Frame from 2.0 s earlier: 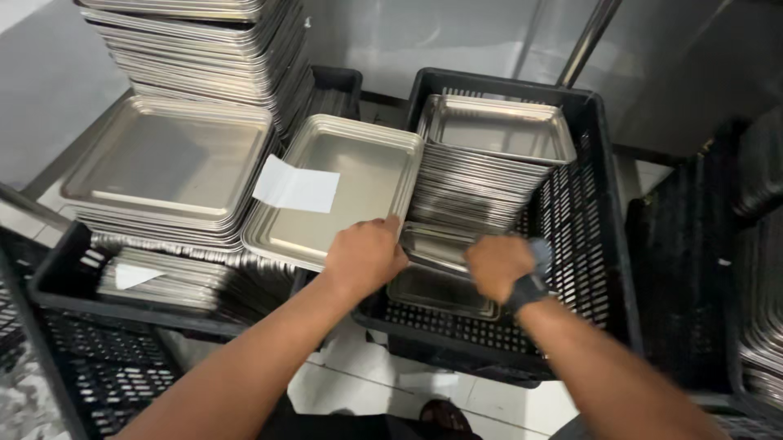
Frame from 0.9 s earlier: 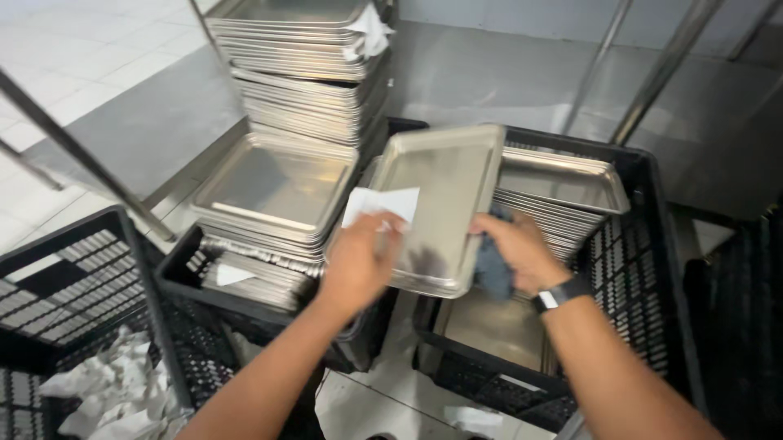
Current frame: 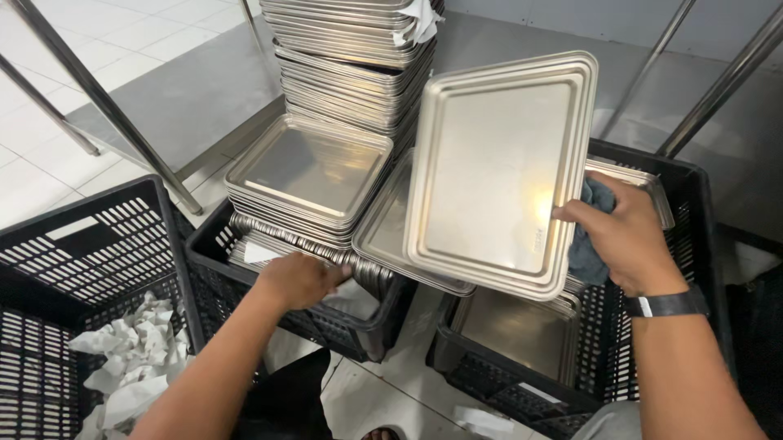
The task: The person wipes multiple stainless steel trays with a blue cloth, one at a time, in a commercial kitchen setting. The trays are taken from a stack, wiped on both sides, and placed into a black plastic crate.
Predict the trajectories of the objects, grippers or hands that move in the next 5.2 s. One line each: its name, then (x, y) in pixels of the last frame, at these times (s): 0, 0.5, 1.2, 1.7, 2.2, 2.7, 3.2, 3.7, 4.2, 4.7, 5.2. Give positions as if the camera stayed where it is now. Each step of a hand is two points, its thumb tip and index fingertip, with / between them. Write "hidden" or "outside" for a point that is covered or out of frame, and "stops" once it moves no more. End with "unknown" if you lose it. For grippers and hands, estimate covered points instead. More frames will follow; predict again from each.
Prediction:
blue cloth: (590, 238) (531, 211) (390, 187) (359, 265) (407, 268) (535, 233) (320, 248) (411, 186) (401, 202) (651, 218) (646, 319)
stainless steel tray: (499, 175) (418, 234) (415, 260) (424, 245) (413, 222) (406, 219) (382, 225) (370, 241) (350, 230) (572, 246) (599, 327)
stainless steel tray: (394, 226) (394, 226) (394, 226) (394, 226) (394, 226) (394, 226) (394, 226) (394, 226) (394, 226) (394, 226) (439, 214)
left hand: (341, 272)/(330, 271) (344, 231)/(348, 235) (343, 223)/(351, 256) (320, 206)/(337, 239) (345, 207)/(357, 209) (291, 182)/(327, 192) (295, 214)/(323, 214) (298, 204)/(328, 217) (279, 176)/(307, 193) (546, 264)/(524, 249) (508, 280)/(483, 266)
right hand: (560, 212)/(556, 185) (516, 181)/(531, 175) (389, 193)/(397, 176) (357, 275)/(359, 257) (413, 304)/(403, 244) (498, 201)/(507, 203) (306, 273)/(298, 229) (383, 190)/(394, 178) (401, 221)/(414, 191) (628, 274)/(629, 162) (594, 334)/(578, 292)

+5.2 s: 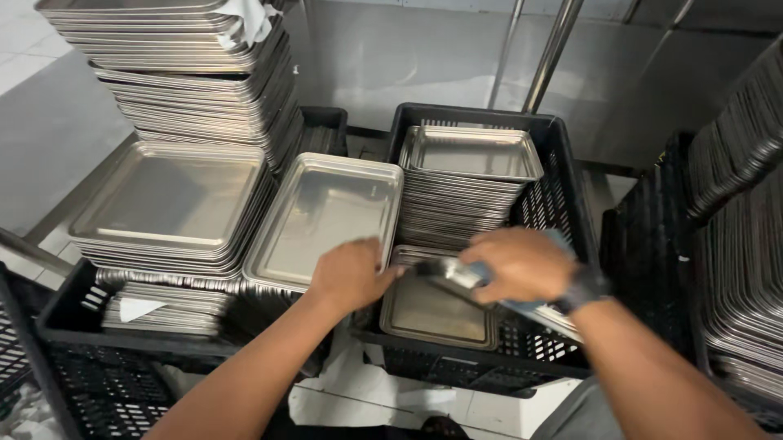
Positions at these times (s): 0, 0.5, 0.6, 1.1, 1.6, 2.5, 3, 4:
blue cloth: (520, 271) (448, 279) (434, 262) (244, 237) (261, 197) (259, 224) (404, 157) (185, 230)
stainless steel tray: (489, 288) (439, 297) stops
stainless steel tray: (325, 220) (315, 196) (306, 157) (281, 272) (251, 267) (225, 213) (273, 219) (229, 260)
left hand: (399, 270)/(374, 263) (355, 228)/(343, 222) (315, 196)/(303, 194) (146, 257)/(189, 262) (166, 256)/(181, 270) (168, 182)/(194, 213) (159, 231)/(170, 239) (131, 247)/(151, 266)
right hand: (481, 299)/(463, 262) (418, 287)/(422, 266) (408, 264)/(415, 245) (240, 272)/(236, 223) (265, 212)/(274, 187) (240, 312)/(260, 216) (369, 187)/(380, 140) (178, 257)/(191, 216)

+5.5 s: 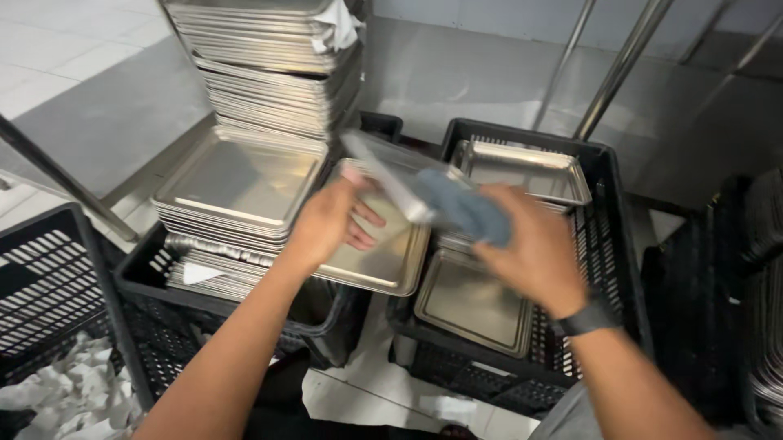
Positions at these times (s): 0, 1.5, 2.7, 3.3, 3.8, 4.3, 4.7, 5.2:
blue cloth: (465, 208) (448, 270) (308, 200) (336, 198) (286, 229) (455, 180) (358, 205) (266, 237)
stainless steel tray: (410, 177) (477, 304) stops
stainless steel tray: (379, 244) (359, 210) (289, 247) (268, 243) (213, 196) (359, 203) (315, 265) (284, 245)
left hand: (354, 181)/(367, 198) (295, 222)/(279, 217) (200, 215)/(228, 214) (186, 218)/(225, 217) (154, 192)/(186, 192) (279, 198)/(248, 185) (240, 229)/(268, 242) (211, 228)/(236, 248)
right hand: (474, 251)/(478, 195) (431, 280)/(425, 254) (310, 205)/(325, 159) (320, 213)/(338, 199) (325, 197)/(316, 203) (432, 215)/(416, 205) (351, 224)/(363, 194) (241, 265)/(244, 227)

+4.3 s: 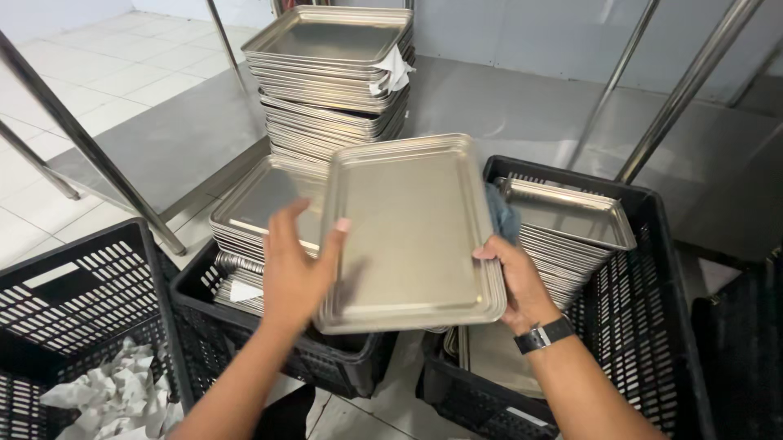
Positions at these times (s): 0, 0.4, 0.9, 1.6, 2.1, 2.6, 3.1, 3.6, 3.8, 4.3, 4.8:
blue cloth: (502, 218) (407, 236) (315, 260) (367, 276) (638, 298) (575, 386) (516, 337) (496, 297) (455, 226) (352, 308) (360, 253)
stainless steel tray: (410, 235) (358, 289) (328, 267) (305, 225) (545, 275) (542, 326) (501, 328) stops
stainless steel tray: (427, 235) (427, 235) (427, 235) (427, 235) (427, 235) (449, 229) (439, 244) (397, 258) (379, 289) (346, 239) (364, 278)
left hand: (338, 226)/(308, 212) (293, 251)/(314, 264) (265, 248)/(284, 268) (246, 201)/(260, 224) (457, 239)/(451, 248) (462, 294)/(450, 283) (410, 267)/(386, 272) (334, 255)/(329, 246) (303, 236)/(308, 237) (242, 224)/(247, 212) (304, 226)/(310, 212)
right hand: (477, 250)/(461, 238) (401, 254)/(411, 226) (292, 285)/(297, 249) (376, 284)/(375, 247) (610, 279)/(612, 259) (586, 352)/(579, 356) (494, 314)/(506, 311) (469, 289)/(479, 275) (437, 232)/(457, 203) (340, 263)/(340, 273) (331, 284)/(346, 242)

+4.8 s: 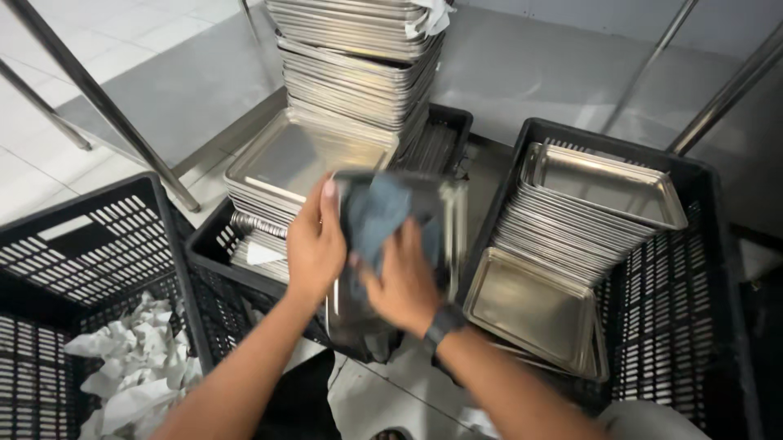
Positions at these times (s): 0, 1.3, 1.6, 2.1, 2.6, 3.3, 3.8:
blue cloth: (385, 226) (384, 211) (339, 319) (493, 223) (356, 294) (404, 209) (396, 197)
stainless steel tray: (394, 257) (388, 254) (388, 241) (374, 214) (376, 245) (371, 262) (373, 265)
left hand: (324, 194)/(331, 178) (334, 192)/(334, 173) (300, 176)/(312, 162) (252, 165)/(266, 148) (275, 190)/(289, 195) (276, 193)/(293, 208) (279, 189)/(295, 186)
right hand: (353, 258)/(371, 213) (365, 248)/(377, 202) (354, 364)/(321, 327) (494, 216)/(518, 181) (352, 347)/(343, 292) (363, 242)/(368, 199) (401, 236)/(397, 203)

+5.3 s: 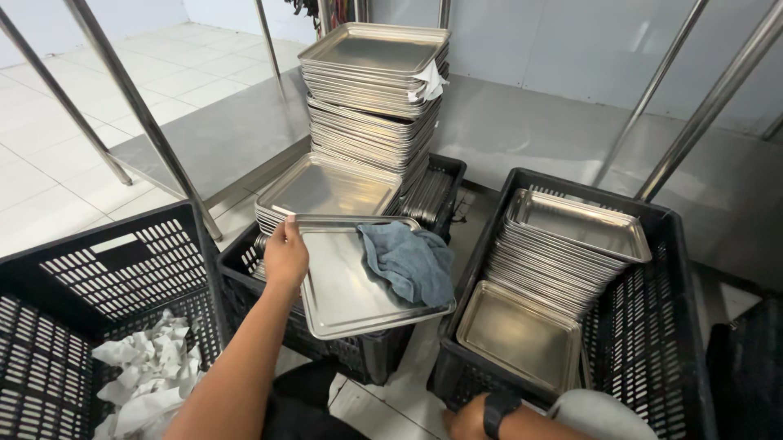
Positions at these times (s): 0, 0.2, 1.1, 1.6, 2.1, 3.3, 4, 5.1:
blue cloth: (407, 260) (407, 260) (407, 260) (407, 260) (445, 262) (549, 323) (466, 267) (439, 271)
stainless steel tray: (369, 275) (370, 278) (370, 274) (365, 268) (397, 263) (525, 316) (506, 334) (506, 334)
stainless steel tray: (328, 189) (328, 189) (328, 189) (328, 189) (328, 189) (330, 191) (337, 196) (346, 213)
left hand: (291, 217)/(295, 224) (291, 219)/(293, 224) (292, 206)/(293, 210) (309, 191)/(314, 199) (339, 191)/(348, 196) (391, 220)/(384, 217) (367, 226)/(368, 228) (396, 249)/(392, 247)
right hand: outside outside (550, 371)/(535, 372) (454, 354)/(436, 387) (470, 299)/(470, 259) (553, 351)/(533, 313) (448, 261)/(462, 239) (424, 273)/(422, 245)

